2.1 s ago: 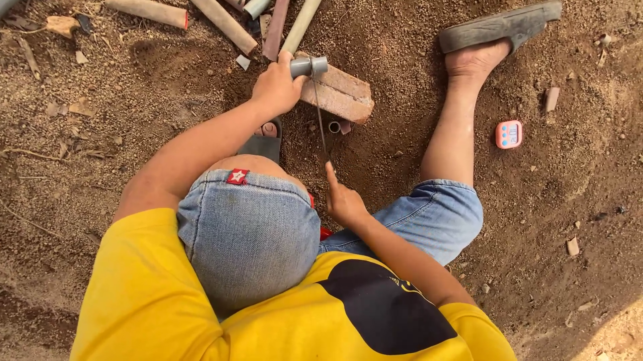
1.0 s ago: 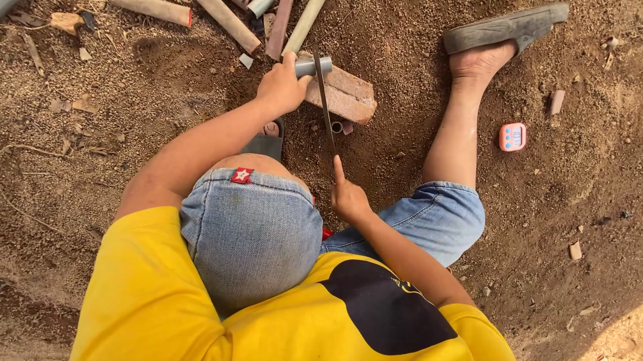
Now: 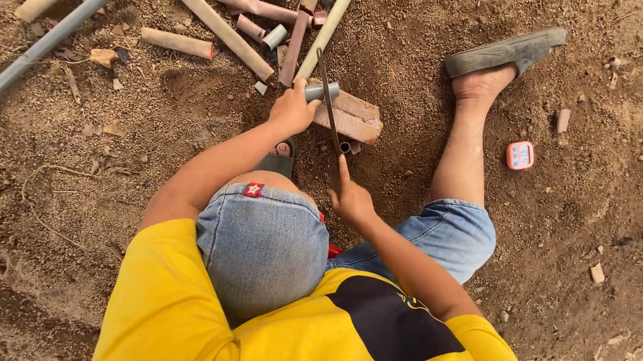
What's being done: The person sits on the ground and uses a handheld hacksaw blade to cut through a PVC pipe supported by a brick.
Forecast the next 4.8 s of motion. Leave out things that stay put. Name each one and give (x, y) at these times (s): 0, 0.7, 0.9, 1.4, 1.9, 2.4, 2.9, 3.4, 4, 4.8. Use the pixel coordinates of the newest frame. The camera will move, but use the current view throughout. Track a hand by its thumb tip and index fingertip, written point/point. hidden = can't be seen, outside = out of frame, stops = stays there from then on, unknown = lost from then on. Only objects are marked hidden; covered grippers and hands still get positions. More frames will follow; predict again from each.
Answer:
hacksaw blade: (330, 108) (330, 130) (326, 88) (324, 92) (328, 109) (330, 129) (329, 129) (327, 129) (329, 122) (324, 91)
right hand: (331, 190)/(344, 154) (330, 200)/(343, 164) (330, 176)/(343, 138) (332, 177)/(344, 141) (334, 192)/(347, 156) (333, 203)/(345, 167) (336, 202)/(347, 166) (333, 203)/(343, 167) (340, 196)/(345, 163) (340, 175)/(343, 140)

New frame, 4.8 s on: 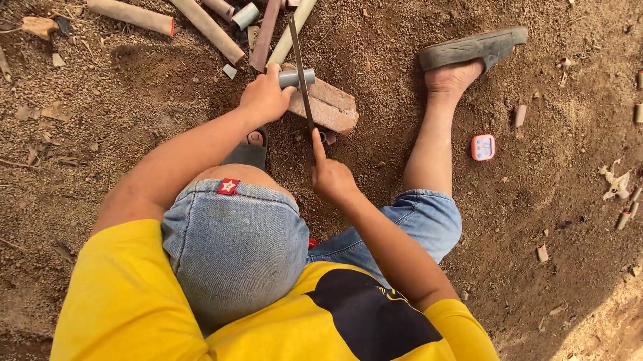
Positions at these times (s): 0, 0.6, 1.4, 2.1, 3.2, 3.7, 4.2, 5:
hacksaw blade: (302, 79) (309, 116) (308, 107) (299, 75) (304, 76) (303, 82) (306, 95) (303, 87)
right hand: (318, 169)/(321, 132) (318, 196)/(323, 162) (316, 189)/(325, 155) (307, 167)/(319, 127) (310, 163)/(319, 127) (316, 169)/(322, 135) (312, 184)/(321, 147) (312, 178)/(322, 140)

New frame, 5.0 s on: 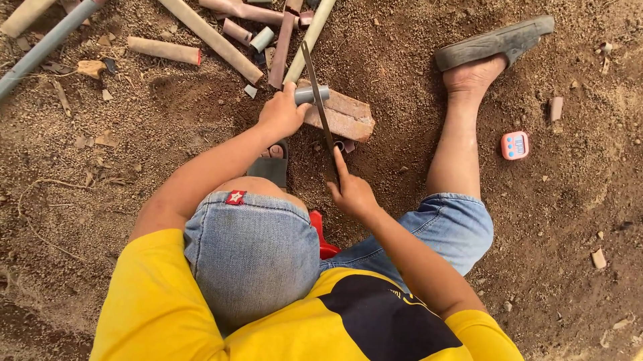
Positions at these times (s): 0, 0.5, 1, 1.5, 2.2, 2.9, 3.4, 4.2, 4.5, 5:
hacksaw blade: (318, 100) (320, 98) (317, 87) (317, 102) (319, 99) (327, 142) (321, 132) (319, 109) (321, 113) (319, 93)
right hand: (331, 186)/(339, 149) (331, 184)/(339, 147) (333, 173)/(339, 139) (339, 178)/(342, 146) (336, 177)/(342, 145) (338, 206)/(344, 193) (338, 195)/(339, 181) (339, 186)/(345, 157) (338, 192)/(341, 162) (336, 179)/(338, 146)

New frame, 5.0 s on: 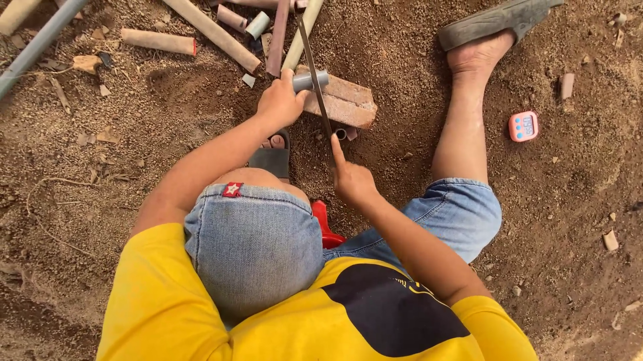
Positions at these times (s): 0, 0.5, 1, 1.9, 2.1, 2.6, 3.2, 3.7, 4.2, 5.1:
hacksaw blade: (316, 82) (315, 79) (312, 74) (318, 107) (311, 79) (312, 77) (312, 79) (313, 78) (317, 88) (326, 120)
right hand: (337, 170)/(338, 137) (334, 168)/(336, 133) (338, 165)/(335, 131) (336, 189)/(338, 156) (332, 167)/(334, 132) (334, 165)/(335, 129) (334, 166)/(336, 133) (336, 168)/(336, 132) (338, 174)/(339, 139) (343, 195)/(345, 163)

